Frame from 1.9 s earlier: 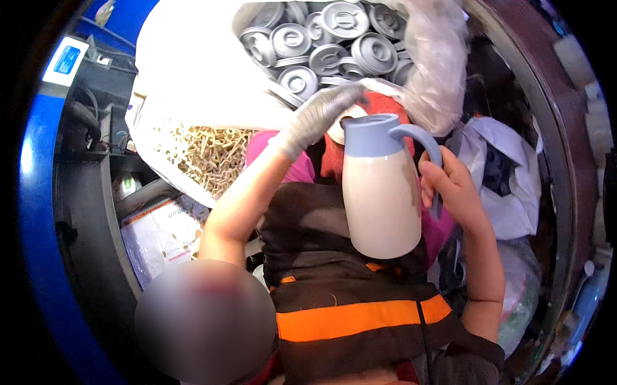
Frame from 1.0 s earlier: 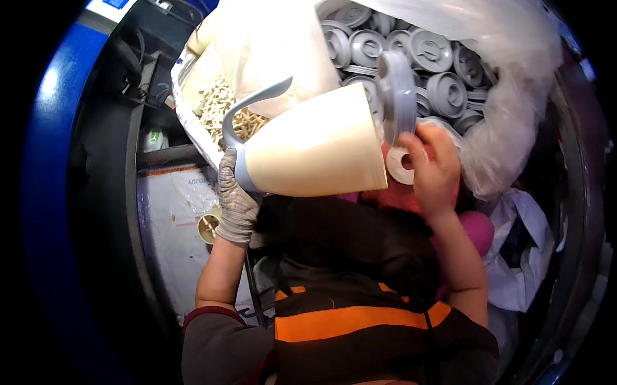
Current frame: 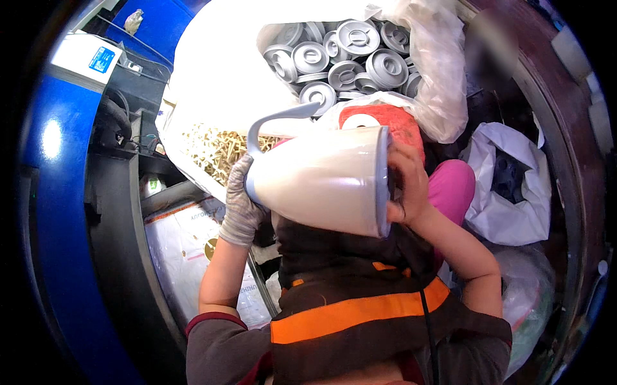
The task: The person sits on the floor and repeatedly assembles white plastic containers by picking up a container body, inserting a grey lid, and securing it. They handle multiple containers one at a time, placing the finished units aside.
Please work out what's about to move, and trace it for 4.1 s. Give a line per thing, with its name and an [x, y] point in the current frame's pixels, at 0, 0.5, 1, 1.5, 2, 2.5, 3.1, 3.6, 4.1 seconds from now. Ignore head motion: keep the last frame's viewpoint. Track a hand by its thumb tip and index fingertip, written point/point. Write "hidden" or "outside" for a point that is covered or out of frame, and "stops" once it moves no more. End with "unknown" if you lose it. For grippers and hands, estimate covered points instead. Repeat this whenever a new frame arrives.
cream jug with grey-blue handle: [318, 178] [333, 168] [338, 176] [365, 207] [578, 72] hidden hidden hidden hidden
round grey base lid: [384, 181] [403, 168] [403, 181] hidden hidden hidden hidden hidden hidden
cream plastic jug body: [212, 249] [212, 249] [212, 249] [212, 249] [212, 249] [227, 247] [342, 215] [369, 254] [355, 236]
left hand: [245, 158]/[259, 153] [252, 153]/[270, 144] [265, 155]/[287, 150] [312, 153]/[325, 149] [221, 150]/[218, 142] [211, 245]/[208, 243] [280, 173]/[282, 149] [239, 186]/[248, 180] [338, 175]/[354, 183]
right hand: [374, 202]/[383, 154] [404, 122]/[383, 106] [452, 121]/[418, 104] [403, 178]/[392, 162] unknown

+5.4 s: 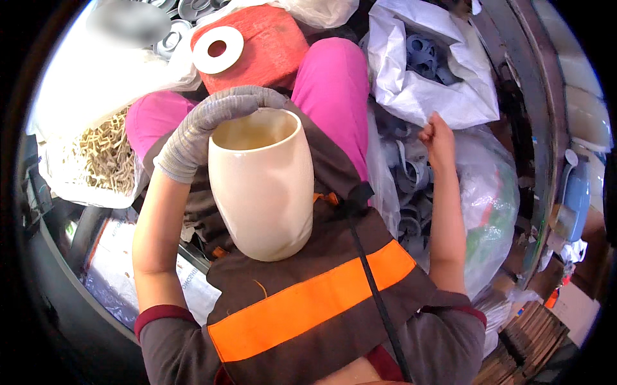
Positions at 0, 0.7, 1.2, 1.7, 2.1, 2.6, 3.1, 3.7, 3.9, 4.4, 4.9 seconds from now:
cream plastic jug body: [261, 185] [259, 191] [266, 196] [265, 190] [267, 191] [266, 201] [267, 211] [292, 98] [258, 52] [256, 58] [260, 66]
grey-blue spout top with handle: hidden [410, 143] [268, 88] [246, 86] [238, 104] [226, 131] [237, 143] [364, 3] outside [265, 17] [297, 30]
white ring-shaped tool: [218, 50] [218, 50] [218, 50] [218, 50] [218, 50] [218, 50] [218, 50] [219, 38] [139, 1] outside outside
left hand: [259, 97]/[283, 105] [256, 108]/[283, 107] [228, 132]/[256, 104] [179, 87]/[235, 75] [169, 100]/[231, 86] [201, 152]/[240, 110] [227, 176]/[245, 119] [236, 41]/[234, 15] outside outside outside
right hand: [431, 117]/[423, 124] [419, 109]/[416, 117] [324, 52]/[288, 61] [307, 66]/[292, 65] [279, 82]/[273, 86] [267, 110]/[268, 99] [277, 127]/[289, 129] [446, 35]/[420, 57] [312, 6]/[315, 17] [304, 44]/[315, 26] [306, 49]/[321, 25]

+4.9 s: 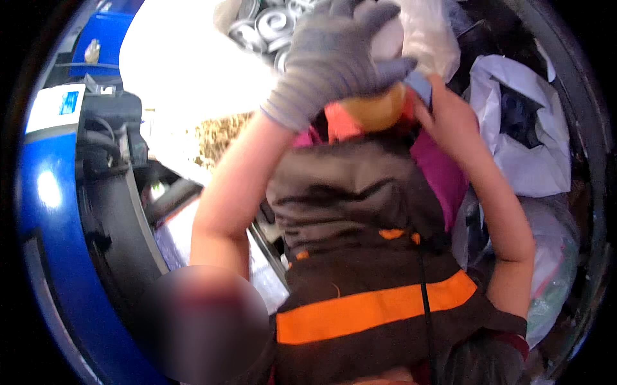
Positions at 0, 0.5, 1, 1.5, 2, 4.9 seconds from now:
cream plastic jug body: [374, 106] [391, 124] [348, 131] [298, 97] [303, 89] hidden
grey-blue spout top with handle: [407, 82] [398, 51] [310, 98] [230, 120] [233, 128] hidden
round grey base lid: hidden [358, 10] [358, 10] [363, 10] [403, 52] hidden
white ring-shaped tool: [384, 40] [345, 47] [350, 79] stops
left hand: [408, 49]/[392, 1] [357, 45]/[347, 37] [313, 103]/[318, 104] [210, 111]/[232, 100] [215, 126]/[235, 109] [222, 210]/[219, 211]
right hand: [414, 101]/[426, 80] [454, 74]/[452, 80] [363, 37]/[363, 45] [376, 8]/outside [419, 39]/[413, 35] outside

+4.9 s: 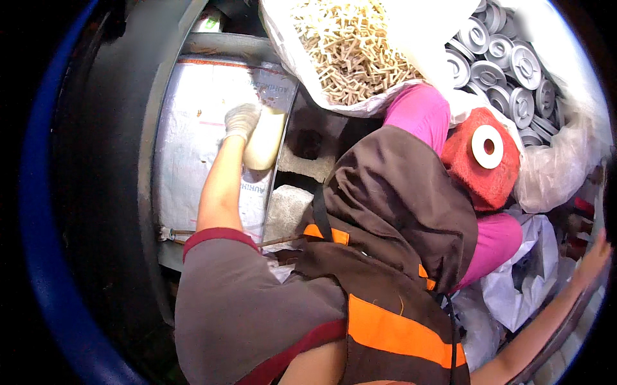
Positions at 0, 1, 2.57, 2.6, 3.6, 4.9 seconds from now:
cream plastic jug body: [264, 140] [462, 190] [452, 225] [453, 227] [446, 250] [444, 251]
grey-blue spout top with handle: hidden hidden hidden hidden [487, 220] [484, 205]
left hand: [250, 111]/[243, 109] [473, 121]/[467, 103] [503, 184]/[492, 193] [502, 186]/[491, 196] [504, 162]/[498, 187] [487, 178]/[481, 193]
right hand: [595, 214]/[601, 208] [464, 221]/[472, 197] [459, 287]/[461, 288] [460, 281]/[462, 282] [507, 235]/[513, 204] [502, 224]/[499, 212]

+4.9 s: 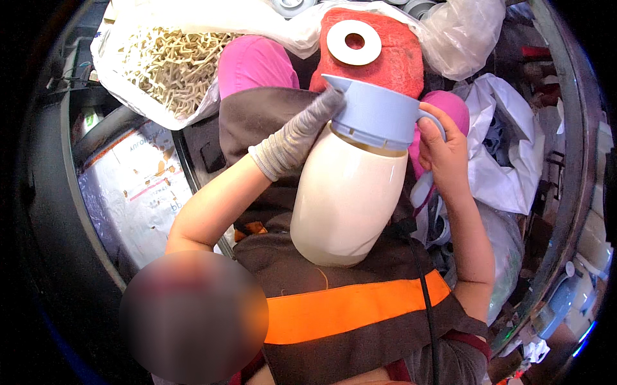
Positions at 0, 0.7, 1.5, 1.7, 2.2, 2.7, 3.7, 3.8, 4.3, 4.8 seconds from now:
cream plastic jug body: [347, 197] [344, 211] [380, 62] [372, 66] [377, 62] [370, 63] [372, 100] [352, 94] [306, 27] [291, 15]
grey-blue spout top with handle: [376, 114] [404, 149] [439, 18] [432, 36] [420, 15] [416, 33] [341, 19] [289, 13] outside [198, 17]
white ring-shaped tool: [354, 42] [354, 42] outside outside [441, 0] [450, 1] [347, 32] stops
left hand: [333, 86]/[370, 101] [354, 106]/[383, 106] outside [447, 22]/outside unknown
right hand: [422, 120]/[412, 109] [435, 144]/[432, 171] [441, 54]/[441, 36] [435, 62]/[441, 42] [421, 75]/[433, 74] [430, 80]/[439, 77] [404, 33]/[395, 34] outside outside outside

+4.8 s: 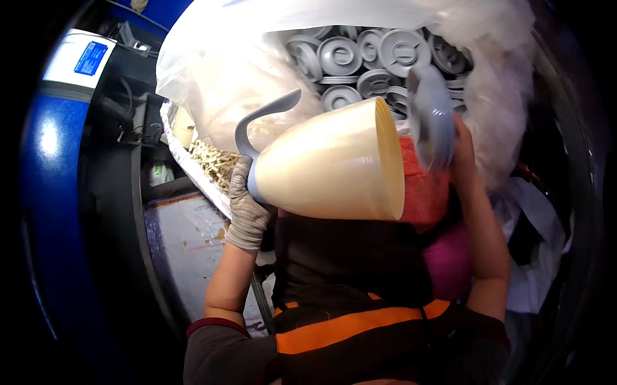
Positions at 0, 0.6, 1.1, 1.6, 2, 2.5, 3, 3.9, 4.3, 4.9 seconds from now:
cream plastic jug body: [333, 164] [344, 199] [351, 206] [360, 206] [380, 264] hidden hidden hidden hidden hidden
grey-blue spout top with handle: [256, 176] [263, 219] [265, 236] [278, 240] [361, 321] hidden hidden hidden hidden hidden
round grey base lid: [431, 119] [422, 237] [426, 230] [427, 254] hidden hidden hidden hidden hidden hidden
left hand: [242, 160]/[262, 153] [252, 185]/[271, 173] [257, 195]/[280, 182] [272, 194]/[293, 184] [343, 232]/[361, 211] [381, 224]/[387, 213] [352, 220]/[360, 210] [372, 185]/[381, 191] [369, 190]/[376, 194] [369, 195]/[376, 197]
right hand: [430, 126]/[426, 102] [417, 257]/[437, 200] [458, 253]/[470, 176] [419, 264]/[444, 216] [425, 297]/[436, 262] unknown

